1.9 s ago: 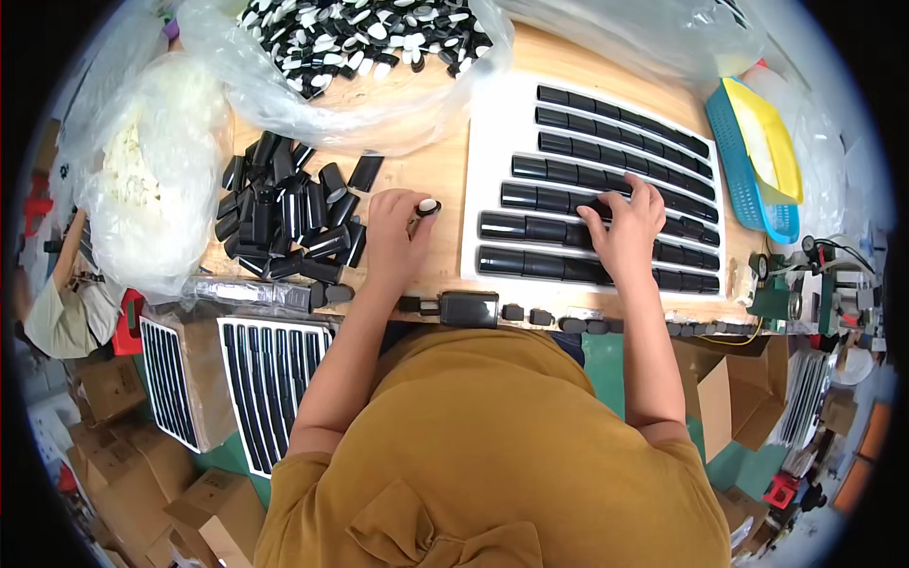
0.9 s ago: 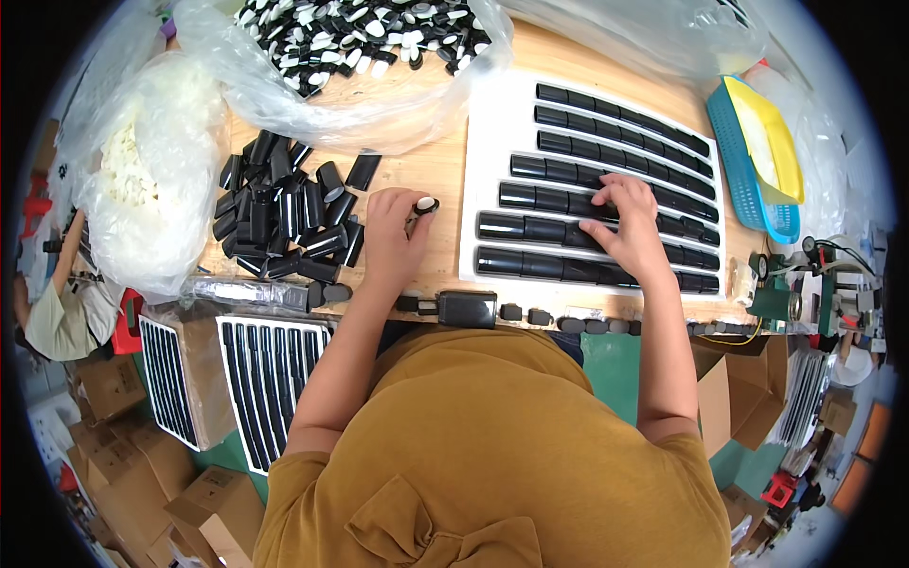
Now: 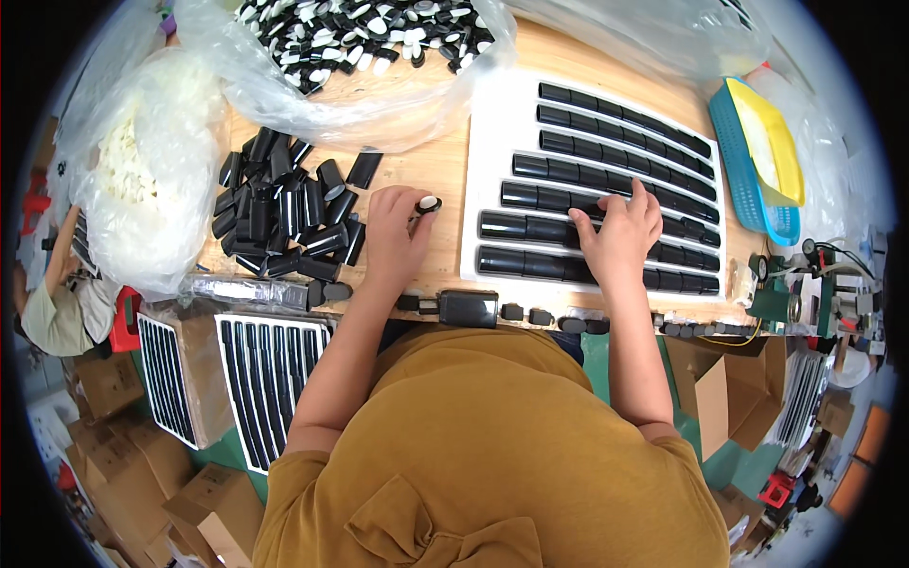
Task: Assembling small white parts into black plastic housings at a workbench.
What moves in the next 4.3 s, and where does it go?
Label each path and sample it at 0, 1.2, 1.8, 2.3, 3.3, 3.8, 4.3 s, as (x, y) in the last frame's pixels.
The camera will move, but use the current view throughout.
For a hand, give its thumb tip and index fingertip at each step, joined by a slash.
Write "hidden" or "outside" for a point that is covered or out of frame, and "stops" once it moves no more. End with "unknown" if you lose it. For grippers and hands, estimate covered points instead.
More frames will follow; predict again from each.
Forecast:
glossy black plastic housing: (608, 207) (566, 179) (431, 202) (426, 206) (601, 209) hidden hidden
left hand: (431, 213)/(428, 199) (432, 214)/(431, 198) (434, 219)/(428, 196) (435, 221)/(423, 202) (406, 199)/(409, 195) (386, 163)/(389, 156) (427, 51)/(415, 39)
right hand: (580, 213)/(606, 207) (566, 187)/(588, 179) (450, 208)/(440, 191) (447, 213)/(433, 196) (588, 205)/(600, 193) (543, 205)/(560, 193) (536, 199)/(559, 184)

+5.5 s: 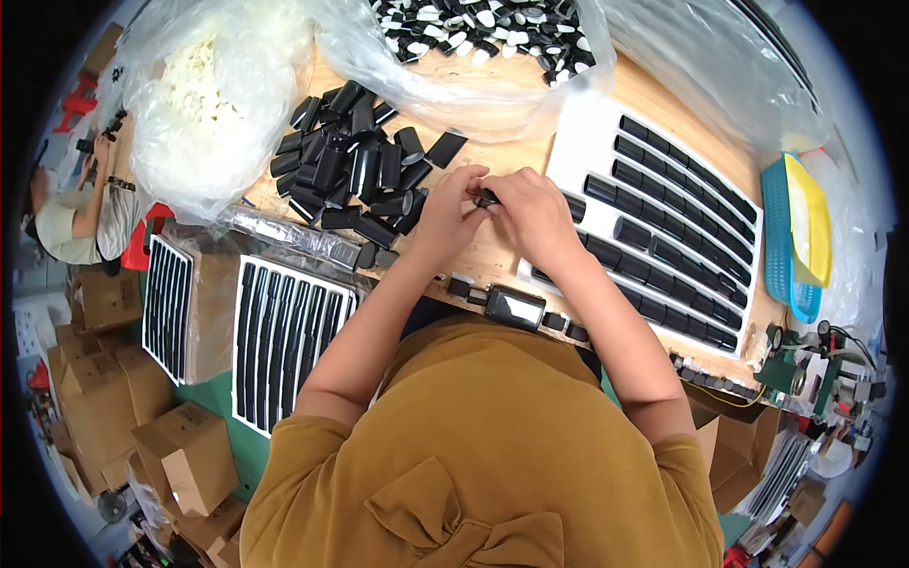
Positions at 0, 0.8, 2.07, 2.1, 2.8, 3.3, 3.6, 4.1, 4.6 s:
glossy black plastic housing: (487, 197) (576, 194) hidden hidden hidden hidden hidden hidden hidden
glossy black plastic housing: hidden hidden (554, 217) (560, 215) (634, 222) (615, 205) (530, 193) (508, 199) (497, 200)
white-tipped black insert: hidden hidden hidden hidden (545, 81) (510, 126) (503, 203) (494, 204) hidden
left hand: (490, 209)/(484, 173) (482, 186)/(493, 172) (552, 225)/(564, 177) (554, 221)/(570, 177) (533, 83)/(544, 76) (498, 133)/(504, 123) (495, 210)/(497, 196) (492, 212)/(494, 182) (493, 213)/(494, 183)
right hand: (499, 208)/(487, 187) (578, 203)/(587, 188) (566, 232)/(573, 210) (571, 228)/(578, 208) (640, 231)/(650, 219) (617, 213)/(625, 193) (536, 203)/(534, 178) (517, 208)/(511, 188) (511, 212)/(500, 190)

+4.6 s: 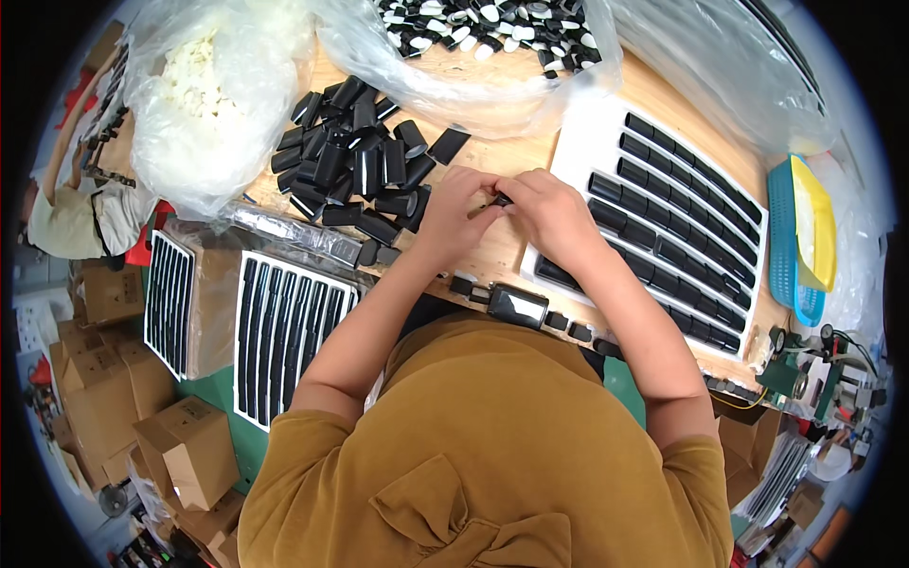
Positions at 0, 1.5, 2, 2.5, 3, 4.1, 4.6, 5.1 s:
glossy black plastic housing: (501, 197) (605, 212) hidden hidden hidden hidden hidden hidden
glossy black plastic housing: hidden hidden hidden (739, 267) (738, 272) (755, 285) (772, 287) (724, 246)
left hand: (497, 211)/(498, 180) (474, 192)/(482, 176) (479, 187)/(485, 184) (440, 148)/(448, 144) (449, 90)/(454, 84) (502, 50)/(499, 35) (468, 51)/(470, 30) (476, 68)/(487, 52)
right hand: (516, 210)/(504, 188) (599, 208)/(603, 199) (612, 198)/(620, 186) (732, 242)/(745, 248) (730, 260)/(747, 276) (753, 277)/(767, 281) (772, 280)/(782, 279) (722, 244)/(735, 233)

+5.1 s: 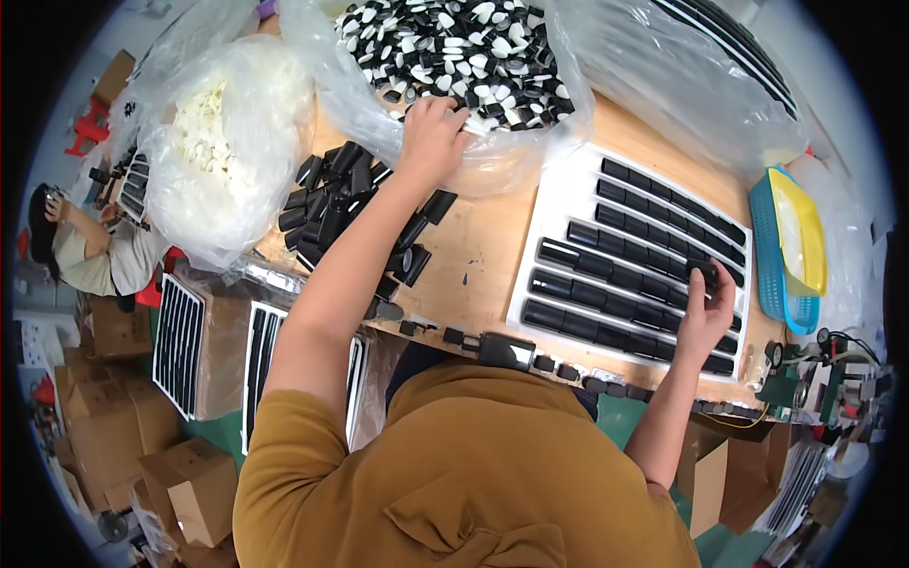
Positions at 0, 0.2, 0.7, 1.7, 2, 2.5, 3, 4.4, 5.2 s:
glossy black plastic housing: (702, 274) (674, 264) (558, 281) (522, 322) (503, 345) (595, 271) (738, 298) hidden hidden
white-tipped black insert: (463, 121) (444, 135) (513, 279) hidden hidden hidden hidden hidden hidden
left hand: (459, 131)/(468, 114) (449, 147)/(449, 136) (508, 286)/(506, 269) (496, 271)/(517, 276) (481, 243)/(543, 277) (456, 212)/(480, 207) (447, 233)/(455, 227) (439, 221)/(444, 216) (443, 129)/(452, 119)
right hand: (699, 272)/(712, 259) (667, 264)/(679, 252) (561, 283)/(565, 268) (531, 329)/(526, 314) (509, 353)/(500, 340) (603, 285)/(607, 266) (744, 296)/(752, 302) (714, 278)/(721, 283) (729, 288)/(733, 280)

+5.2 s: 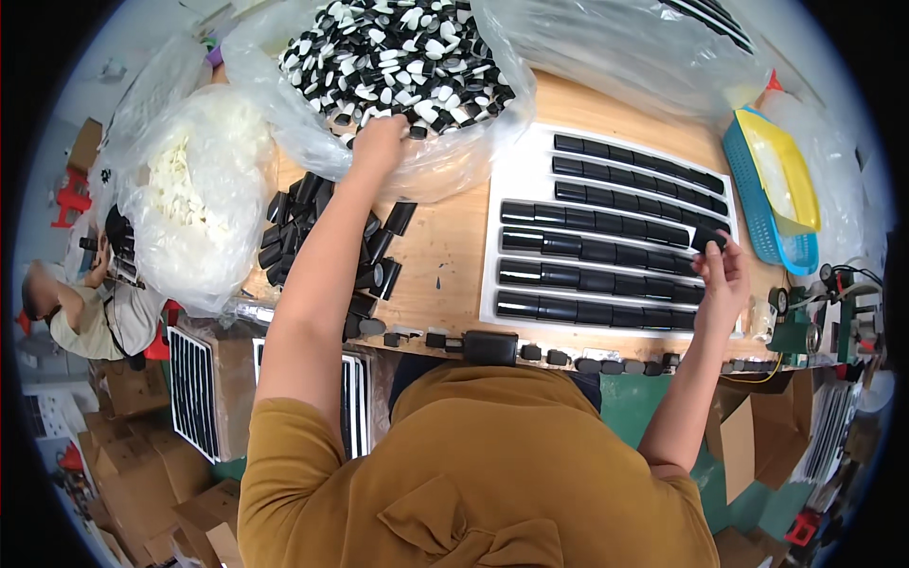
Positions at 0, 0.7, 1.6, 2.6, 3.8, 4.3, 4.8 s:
glossy black plastic housing: (709, 241) (530, 272) (518, 281) (474, 323) (713, 246) hidden hidden
white-tipped black insert: (409, 129) (492, 279) (484, 284) hidden hidden hidden hidden
white-tipped black insert: hidden hidden hidden hidden (387, 139) (416, 225) (406, 238)
left hand: (400, 139)/(407, 128) (488, 296)/(497, 250) (481, 289)/(493, 254) (444, 239)/(489, 266) (403, 138)/(395, 133) (428, 228)/(418, 214) (418, 245)/(408, 233)
right hand: (713, 243)/(717, 233) (540, 281)/(538, 255) (524, 295)/(516, 269) (482, 332)/(474, 316) (706, 241)/(715, 241) (670, 239)/(688, 230) (738, 233)/(741, 232)

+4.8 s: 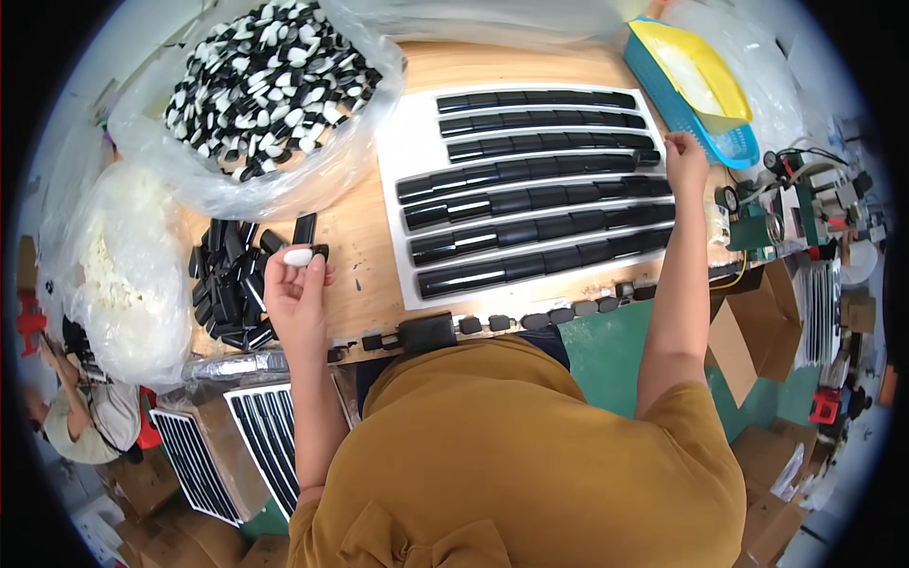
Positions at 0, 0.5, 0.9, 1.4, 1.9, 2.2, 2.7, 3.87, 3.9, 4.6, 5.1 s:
white-tipped black insert: (305, 256) (313, 255) (319, 254) (317, 259) (320, 260) (323, 260) (332, 251) (387, 266) (387, 267) (389, 278) (385, 282)
glossy black plastic housing: hidden hidden hidden (629, 163) (629, 163) (623, 163) (598, 159) (430, 251) (431, 250) (434, 260) (430, 262)
left hand: (319, 259)/(307, 250) (325, 259)/(315, 251) (331, 259)/(321, 251) (330, 261)/(320, 253) (334, 263)/(323, 253) (334, 265)/(323, 255) (338, 259)/(330, 243) (402, 275)/(389, 249) (403, 278)/(390, 251) (403, 295)/(392, 272) (401, 300)/(389, 275)
right hand: (660, 140)/(664, 139) (647, 157)/(652, 149) (620, 161)/(630, 139) (643, 151)/(652, 136) (654, 156)/(645, 148) (630, 152)/(627, 149) (589, 157)/(602, 152) (432, 264)/(420, 233) (433, 265)/(421, 236) (434, 280)/(416, 253) (427, 285)/(413, 260)

